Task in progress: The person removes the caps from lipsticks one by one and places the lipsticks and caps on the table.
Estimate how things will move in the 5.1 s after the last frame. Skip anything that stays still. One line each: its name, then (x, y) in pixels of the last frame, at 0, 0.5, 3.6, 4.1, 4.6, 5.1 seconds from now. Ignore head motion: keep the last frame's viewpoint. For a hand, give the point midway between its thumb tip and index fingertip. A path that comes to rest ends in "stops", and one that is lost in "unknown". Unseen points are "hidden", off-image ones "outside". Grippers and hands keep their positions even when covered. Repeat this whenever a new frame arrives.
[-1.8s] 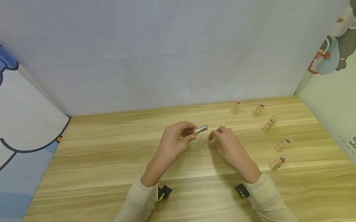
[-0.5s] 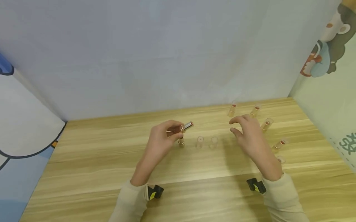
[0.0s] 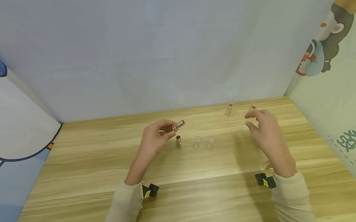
gold lipstick: (175, 128) (173, 127) (168, 140) stops
gold lipstick: (273, 145) (273, 145) hidden hidden (273, 140) (267, 134)
left hand: (174, 128) (172, 128) (168, 139) (167, 139) (160, 131) (161, 127)
right hand: (241, 121) (261, 126) unknown

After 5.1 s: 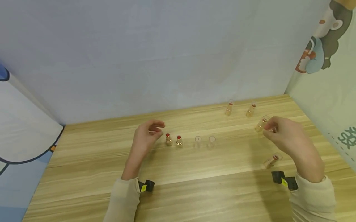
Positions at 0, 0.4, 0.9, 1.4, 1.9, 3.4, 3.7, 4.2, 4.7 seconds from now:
gold lipstick: (267, 133) (259, 130) (250, 130) (242, 132) (232, 137) (217, 142) (215, 143) (208, 145) (203, 147)
clear lipstick cap: hidden (268, 127) (260, 128) (251, 130) (241, 134) (226, 139) (223, 139) (217, 142) (213, 143)
left hand: (162, 127) (164, 127) (170, 127) (174, 130) (181, 133) (193, 139) (195, 140) (198, 142) (202, 146)
right hand: (257, 129) (249, 128) (240, 128) (232, 131) (222, 135) (209, 140) (208, 141) (203, 143) (198, 144)

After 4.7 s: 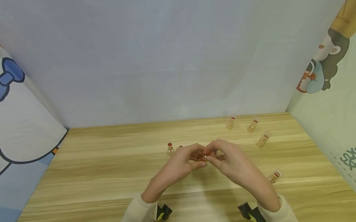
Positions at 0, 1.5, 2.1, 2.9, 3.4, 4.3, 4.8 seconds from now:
gold lipstick: (206, 157) (203, 156) (197, 152) (193, 149) (188, 145) (178, 139) (173, 137)
clear lipstick cap: (216, 154) (212, 153) (219, 147) (228, 145) (225, 150) (224, 154) (223, 154)
left hand: (205, 156) (201, 157) (195, 154) (191, 151) (187, 147) (178, 142) (174, 139)
right hand: (201, 154) (200, 153) (209, 145) (217, 142) (216, 148) (215, 154) (214, 155)

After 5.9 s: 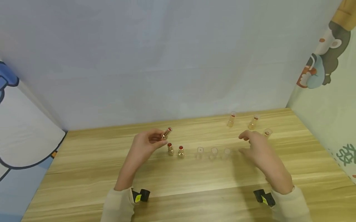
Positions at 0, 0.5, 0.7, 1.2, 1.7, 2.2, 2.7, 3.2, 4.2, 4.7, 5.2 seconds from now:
gold lipstick: (165, 136) (163, 136) (162, 137) (161, 142) (162, 145) (160, 145) (160, 146) (160, 147) (158, 145) stops
gold lipstick: (266, 134) (266, 134) (266, 134) (264, 137) (263, 137) (263, 137) (263, 138) (262, 137) (261, 132) (244, 128) (222, 128)
clear lipstick cap: (268, 132) (268, 132) (268, 132) (268, 133) (268, 133) (268, 133) (268, 133) (268, 133) (267, 128) (251, 125) (230, 125)
left hand: (165, 137) (163, 137) (163, 138) (162, 142) (161, 144) (160, 145) (160, 146) (161, 148) (153, 139) (155, 131) (169, 130)
right hand: (233, 142) (252, 132) (256, 131) (256, 131) (255, 131) (254, 131) (254, 131) (254, 132) (255, 126) (240, 123) (221, 125)

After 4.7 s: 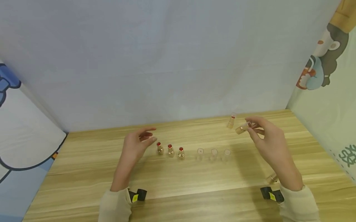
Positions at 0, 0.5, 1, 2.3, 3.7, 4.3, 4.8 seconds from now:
gold lipstick: (245, 128) (224, 128) (206, 137) (193, 143) (187, 143) (178, 136) (173, 133)
clear lipstick cap: (252, 125) (230, 125) (213, 133) (203, 140) (207, 137) (205, 139) (198, 150)
left hand: (155, 132) (169, 130) (191, 139) (191, 144) (185, 144) (177, 138) (173, 135)
right hand: (240, 124) (222, 126) (207, 134) (199, 140) (205, 137) (204, 139) (192, 150)

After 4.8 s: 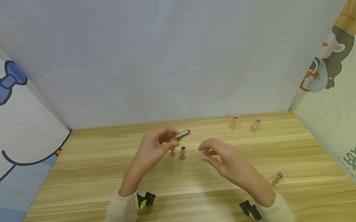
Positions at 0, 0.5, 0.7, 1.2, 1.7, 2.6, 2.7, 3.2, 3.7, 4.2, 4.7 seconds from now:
clear lipstick cap: (204, 154) (198, 163) (194, 168) (189, 175) (189, 176) (188, 175) (188, 175) (193, 181) stops
right hand: (198, 153) (189, 163) (186, 166) (186, 172) (186, 172) (184, 174) (184, 173) (193, 166) (220, 164) (243, 171) (249, 175)

